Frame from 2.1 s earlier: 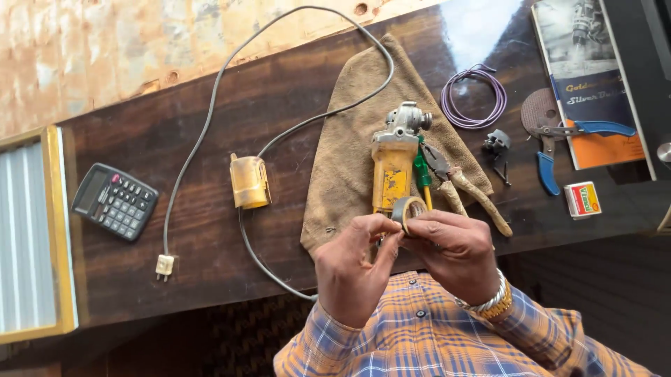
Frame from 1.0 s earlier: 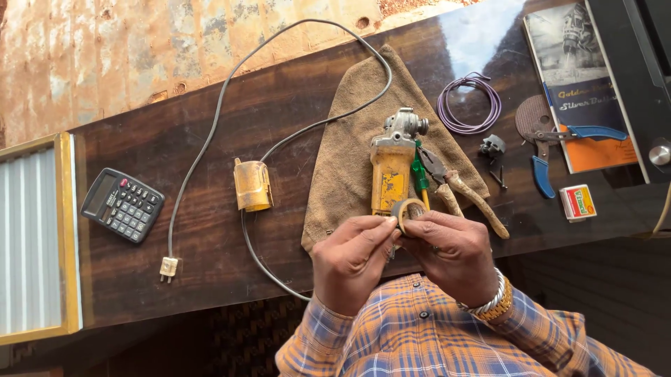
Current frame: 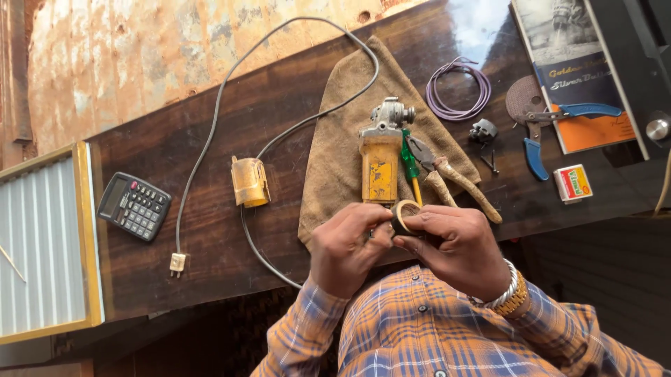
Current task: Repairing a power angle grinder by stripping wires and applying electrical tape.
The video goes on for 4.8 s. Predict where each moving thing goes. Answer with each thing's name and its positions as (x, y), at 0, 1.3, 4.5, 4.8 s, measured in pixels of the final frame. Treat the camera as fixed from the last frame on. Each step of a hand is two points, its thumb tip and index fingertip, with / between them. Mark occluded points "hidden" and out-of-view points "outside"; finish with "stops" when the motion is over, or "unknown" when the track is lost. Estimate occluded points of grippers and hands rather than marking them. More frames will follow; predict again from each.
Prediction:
left hand: (391, 222)/(385, 212) (396, 225)/(382, 215) (261, 267)/(261, 269) (295, 264)/(301, 264)
right hand: (399, 243)/(401, 222) (401, 236)/(398, 221) outside/(254, 369) (298, 309)/(283, 284)

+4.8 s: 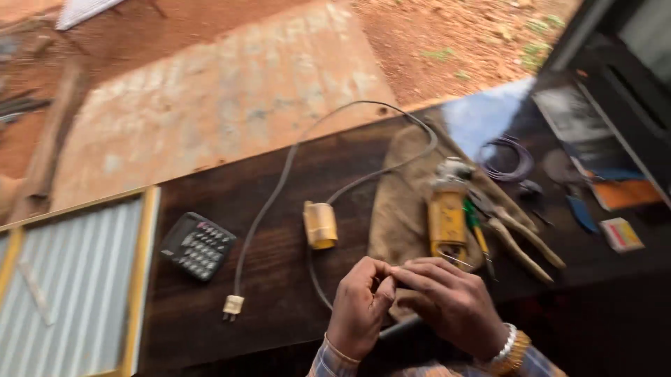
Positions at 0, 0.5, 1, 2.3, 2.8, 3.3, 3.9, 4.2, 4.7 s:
roll of dark grey electrical tape: hidden (461, 274) (478, 255) (443, 257) hidden hidden (461, 221) (456, 242) (441, 232)
short purple and white grinder lead wire: (453, 259) (453, 259) (453, 259) (453, 259) (453, 259) (453, 259) (453, 259) (453, 259) (424, 220)
left hand: (393, 275)/(394, 277) (442, 272)/(445, 278) (415, 232)/(415, 231) (410, 234)/(415, 222) (417, 231)/(417, 231) (420, 241)/(420, 240) (456, 222)/(447, 206) (450, 220)/(444, 215) (425, 209)/(425, 207)
right hand: (403, 315)/(395, 285) (466, 280)/(456, 264) (477, 263)/(474, 249) (445, 253)/(442, 253) unknown

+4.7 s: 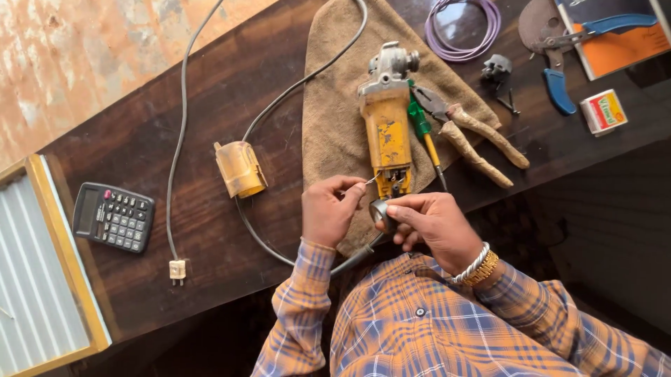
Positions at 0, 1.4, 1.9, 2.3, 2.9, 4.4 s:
roll of dark grey electrical tape: (382, 216) (376, 199) (377, 200) (375, 201) (375, 197) (354, 176)
right hand: (392, 208)/(381, 210) (387, 199)/(375, 194) (387, 199)/(375, 195) (388, 201)/(375, 195) (396, 202)/(380, 183) (361, 190)/(363, 185)

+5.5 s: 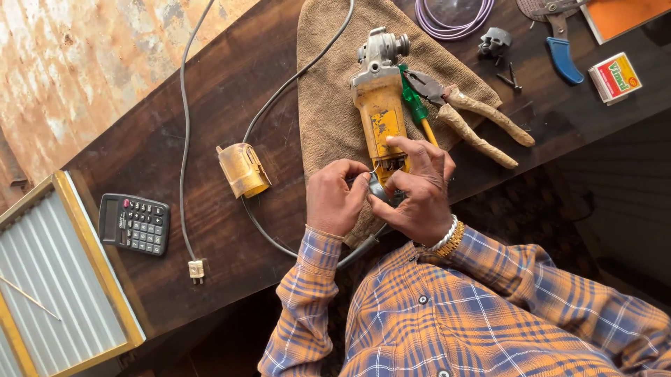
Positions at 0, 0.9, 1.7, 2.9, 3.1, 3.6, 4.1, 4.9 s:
roll of dark grey electrical tape: (377, 187) (375, 164) (342, 151) (357, 163) (358, 161) (370, 173) (376, 186) (381, 191)
short purple and white grinder lead wire: (371, 174) (356, 180) (355, 175) (364, 172) (368, 169) (371, 162) (378, 165) (373, 174)
left hand: (364, 174)/(361, 171) (362, 179)/(362, 170) (359, 176)/(348, 172) (368, 173)/(359, 166) (367, 169)/(361, 167) (365, 162)/(364, 162) (374, 164)/(371, 173) (371, 170)/(376, 179)
right hand: (370, 201)/(390, 197) (379, 168)/(374, 160) (333, 135)/(336, 130) (372, 155)/(380, 155) (385, 189)/(387, 179) (368, 212)/(374, 173) (374, 208)/(377, 188) (383, 205)/(383, 194)

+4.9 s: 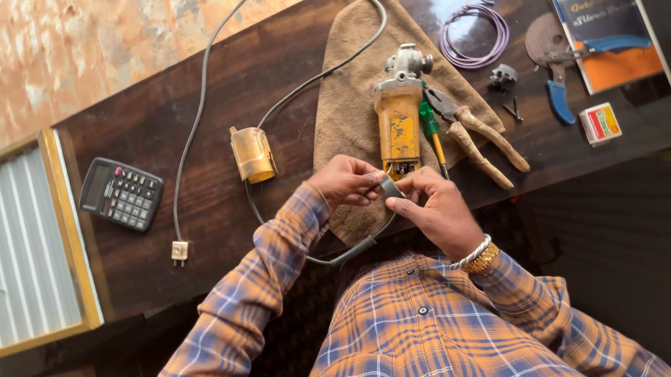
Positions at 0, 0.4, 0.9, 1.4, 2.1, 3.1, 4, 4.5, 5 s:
roll of dark grey electrical tape: (391, 190) (381, 172) (363, 158) (359, 154) (358, 165) (376, 186) (383, 190) (386, 190) (380, 192)
short purple and white grinder lead wire: (381, 178) (368, 183) (353, 183) (355, 182) hidden (376, 169) (365, 187) stops
left hand: (380, 174)/(382, 183) (375, 186)/(378, 174) (370, 177)/(369, 172) (369, 177)/(366, 173) (370, 177)/(368, 173) (374, 174)/(369, 170) (370, 171)/(370, 179) stops
right hand: (391, 202)/(392, 193) (384, 173)/(382, 171) (362, 161)/(363, 155) (356, 150)/(365, 144) (349, 144)/(362, 144) (369, 191)/(381, 186) (371, 198)/(391, 196) (365, 205)/(383, 193) (363, 211)/(390, 199)

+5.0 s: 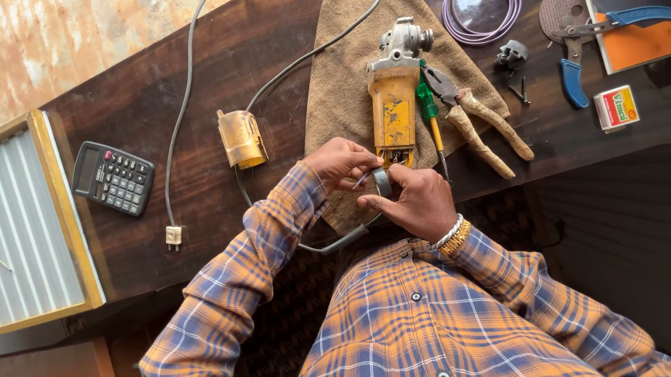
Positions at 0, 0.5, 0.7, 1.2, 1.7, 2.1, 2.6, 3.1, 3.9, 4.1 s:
roll of dark grey electrical tape: (382, 182) (384, 180) (384, 171) (376, 163) (365, 160) (360, 158) (366, 153) (359, 161) (377, 174) (378, 173)
left hand: (380, 159)/(376, 166) (379, 161)/(377, 171) (378, 162)/(380, 172) (358, 186)/(373, 165) (369, 176)/(364, 166) (369, 176)/(365, 167) (364, 172)/(370, 171) (368, 177)/(367, 171) (368, 159)/(366, 158) (372, 157)/(370, 154)
right hand: (363, 203)/(392, 190) (373, 196)/(392, 190) (380, 179)/(397, 178) (367, 151)/(376, 158) (351, 140)/(375, 154) (340, 139)/(372, 143) (379, 167)/(382, 162) (373, 175)/(374, 168) (370, 184)/(389, 179) (370, 185)/(387, 180)

